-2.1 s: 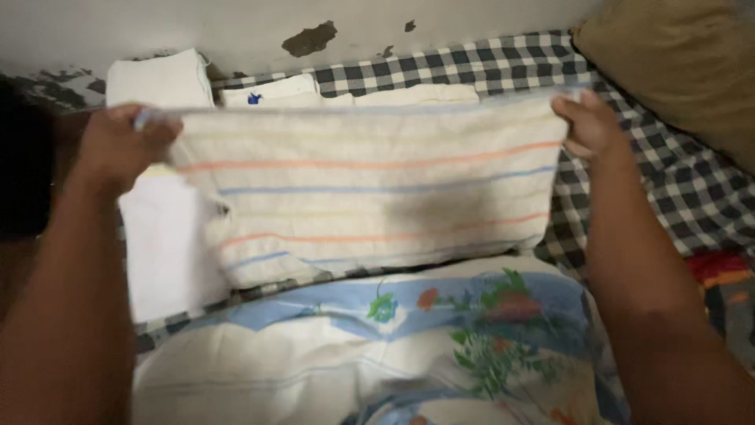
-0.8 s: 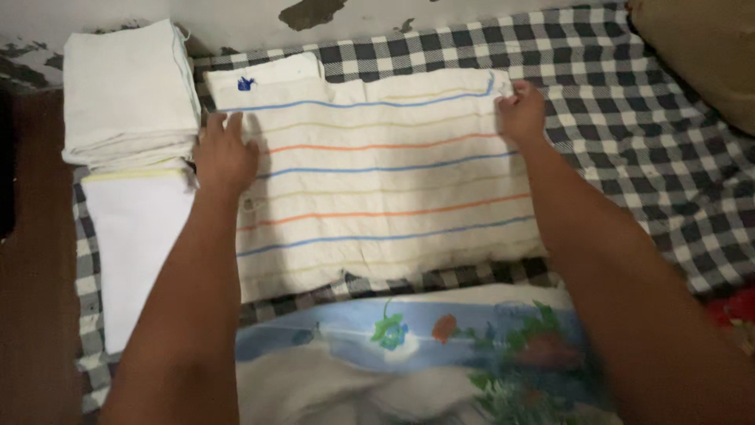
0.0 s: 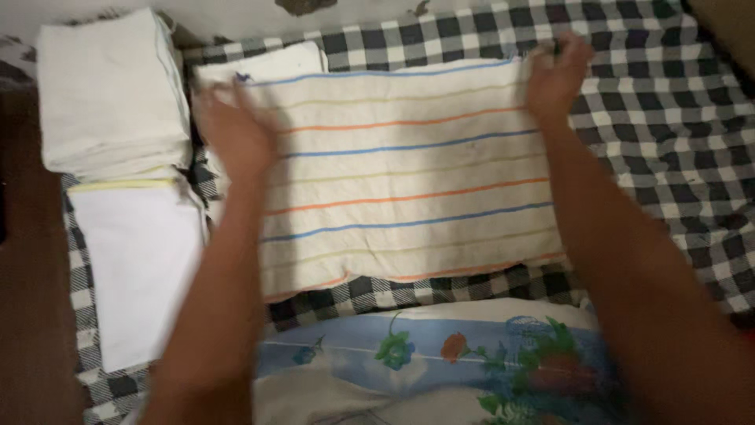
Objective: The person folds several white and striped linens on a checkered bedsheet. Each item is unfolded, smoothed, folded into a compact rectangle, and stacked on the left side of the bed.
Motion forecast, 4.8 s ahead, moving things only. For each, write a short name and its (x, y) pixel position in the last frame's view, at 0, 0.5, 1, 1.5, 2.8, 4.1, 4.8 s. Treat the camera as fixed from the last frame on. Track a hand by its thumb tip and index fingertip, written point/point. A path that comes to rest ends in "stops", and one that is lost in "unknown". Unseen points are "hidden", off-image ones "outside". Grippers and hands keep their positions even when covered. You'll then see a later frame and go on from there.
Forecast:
striped towel: (401, 177) (381, 201) (386, 182) (391, 204) (361, 212) (320, 193) (304, 211)
left hand: (264, 107)/(231, 66) (344, 245)/(309, 212) (282, 254)/(253, 263) (253, 276)/(240, 270) (241, 272)/(241, 270) (259, 237)/(247, 239) (232, 273)/(215, 279)
right hand: (539, 53)/(555, 41) (386, 231)/(389, 196) (525, 225)/(539, 225) (552, 237)/(560, 238) (509, 166)/(507, 160) (382, 246)/(400, 218) (374, 265)/(409, 217)

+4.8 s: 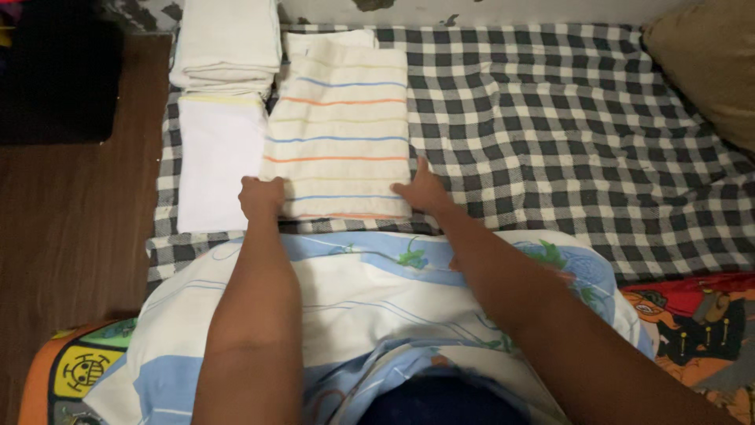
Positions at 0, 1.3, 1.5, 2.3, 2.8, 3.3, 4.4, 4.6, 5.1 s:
striped towel: (342, 136) (419, 1) (407, 89) (387, 135) (376, 132) (388, 144) (379, 133) (390, 147) (376, 177)
left hand: (278, 179)/(261, 185) outside (319, 131)/(317, 121) (398, 179)/(382, 142) (433, 211)/(427, 171) (443, 218)/(441, 174) (314, 177)/(279, 163) (319, 179)/(317, 156) (325, 225)/(326, 223)
right hand: (393, 189)/(425, 156) outside (494, 143)/(492, 138) (400, 187)/(386, 152) (365, 133)/(363, 97) (362, 118)/(353, 92) (471, 174)/(452, 160) (492, 208)/(469, 185) (458, 260)/(440, 239)

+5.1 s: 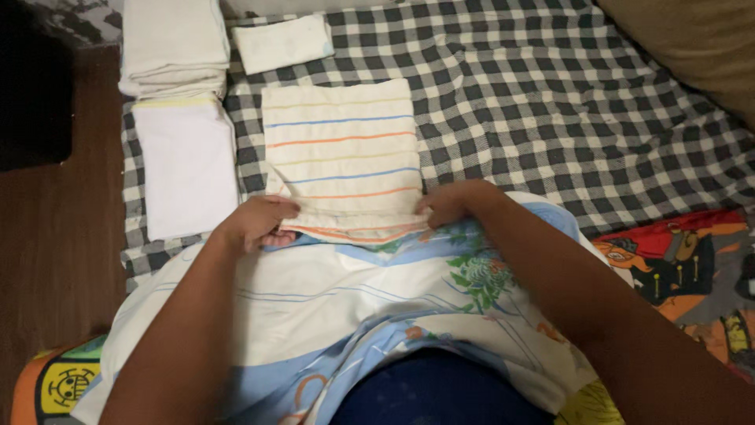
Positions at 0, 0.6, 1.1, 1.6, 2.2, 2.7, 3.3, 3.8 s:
striped towel: (344, 159) (340, 131) (341, 97) (344, 108) (335, 105) (354, 116) (354, 116) (345, 116)
left hand: (297, 210)/(300, 209) (289, 135)/(283, 135) (271, 65)/(278, 67) (277, 80)/(270, 89) (338, 108)/(334, 91) (315, 113)/(296, 82) (300, 111)/(277, 89) (309, 119)/(278, 100)
right hand: (432, 232)/(415, 215) (411, 185)/(392, 145) (416, 75)/(427, 58) (394, 62)/(398, 50) (330, 115)/(321, 88) (395, 80)/(416, 46) (419, 87)/(437, 64) (366, 116)/(376, 85)

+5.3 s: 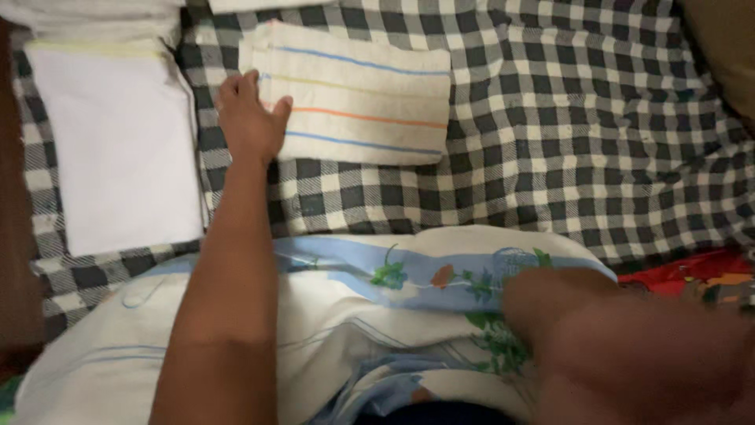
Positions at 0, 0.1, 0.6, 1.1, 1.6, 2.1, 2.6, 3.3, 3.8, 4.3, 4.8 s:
striped towel: (352, 99) (345, 100) (343, 94) (343, 100) (349, 107) (350, 116) (355, 127) (60, 108) (89, 122) (89, 131) (83, 111)
stack of folded white linens: (100, 18) (100, 18) (100, 18) (100, 18) (100, 18) (100, 18) (100, 18) (100, 18) (100, 18) (100, 18) outside
left hand: (283, 101)/(249, 72) (286, 103)/(250, 74) (279, 101)/(243, 79) (268, 105)/(250, 90) (294, 117)/(266, 104) (248, 139)/(247, 98) (256, 161)/(269, 123) (20, 214)/(39, 188) (103, 225)/(127, 247) (29, 159)/(5, 162) (29, 141)/(39, 107)
right hand: (455, 352)/(443, 317) (436, 324)/(425, 283) (347, 119)/(347, 74) (348, 124)/(348, 83) (408, 101)/(418, 99) (448, 89)/(427, 81) (439, 106)/(431, 86) (94, 5)/outside (97, 171)/(60, 120) (189, 121)/(208, 105) outside

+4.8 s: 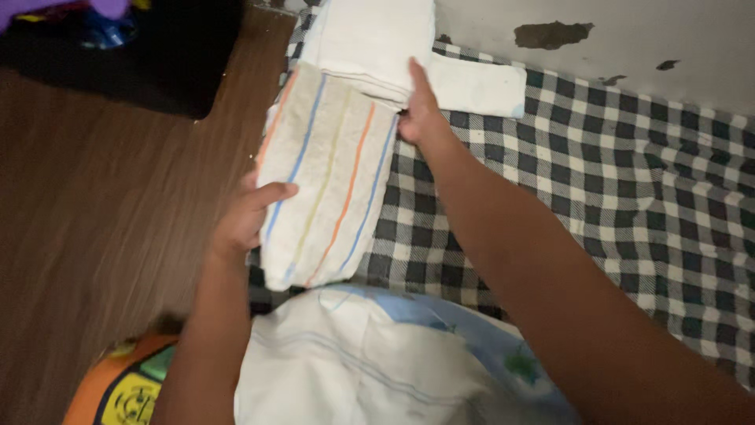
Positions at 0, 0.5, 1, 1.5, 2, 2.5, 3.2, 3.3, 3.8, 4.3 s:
striped towel: (327, 175) (351, 205) outside outside stops
white cloth with yellow trim: hidden (254, 96) (704, 129) (688, 174) (676, 211) stops
stack of folded white linens: (372, 47) (477, 70) outside (741, 301) stops
small white cloth with blue spot: (478, 87) (478, 87) (478, 87) (478, 87) (463, 101) (644, 212) (752, 297) stops
left hand: (291, 190)/(297, 165) (305, 191)/(309, 143) outside (551, 279)/(552, 246) (469, 264)/(470, 229) (498, 289)/(495, 261) (519, 334)/(525, 307) (519, 332)/(522, 306) outside (577, 310)/(646, 297)
right hand: (409, 64)/(394, 72) (505, 98)/(502, 82) outside (718, 204)/(729, 194) (480, 122)/(497, 112) (709, 193)/(730, 171) (727, 332)/(734, 336) (745, 336)/(745, 335) outside (698, 332)/(704, 301)

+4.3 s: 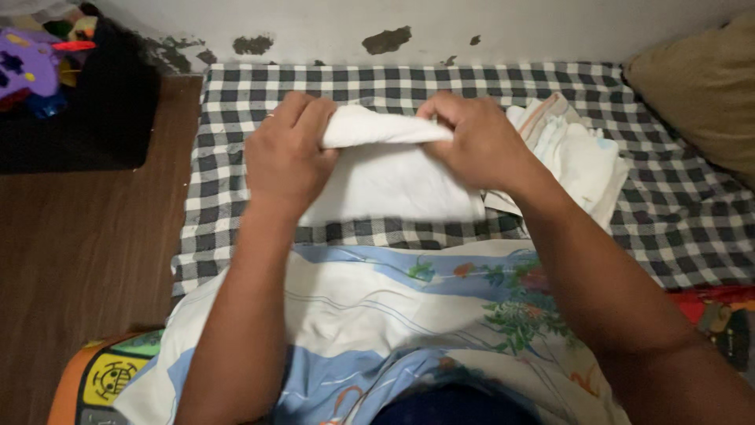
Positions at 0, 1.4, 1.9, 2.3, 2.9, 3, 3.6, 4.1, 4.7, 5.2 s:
plain white cloth: (383, 159) (343, 114) (309, 85) (340, 29) (345, 123) (340, 136) (340, 135) (345, 158) (390, 131) (414, 140)
left hand: (331, 138)/(335, 105) (123, 75)/(125, 61) (100, 53)/(106, 42) (130, 22)/(132, 23) (187, 178)/(196, 174) (198, 196)/(209, 196) (166, 198)/(174, 208) (197, 223)/(191, 228) (433, 132)/(426, 121) (483, 180)/(474, 175)
right hand: (427, 146)/(424, 127) (551, 55)/(554, 55) (574, 40)/(584, 43) outside (498, 149)/(503, 144) (491, 158)/(498, 156) (508, 157)/(509, 156) (489, 189)/(496, 183) (492, 187)/(492, 182) (496, 168)/(494, 179)

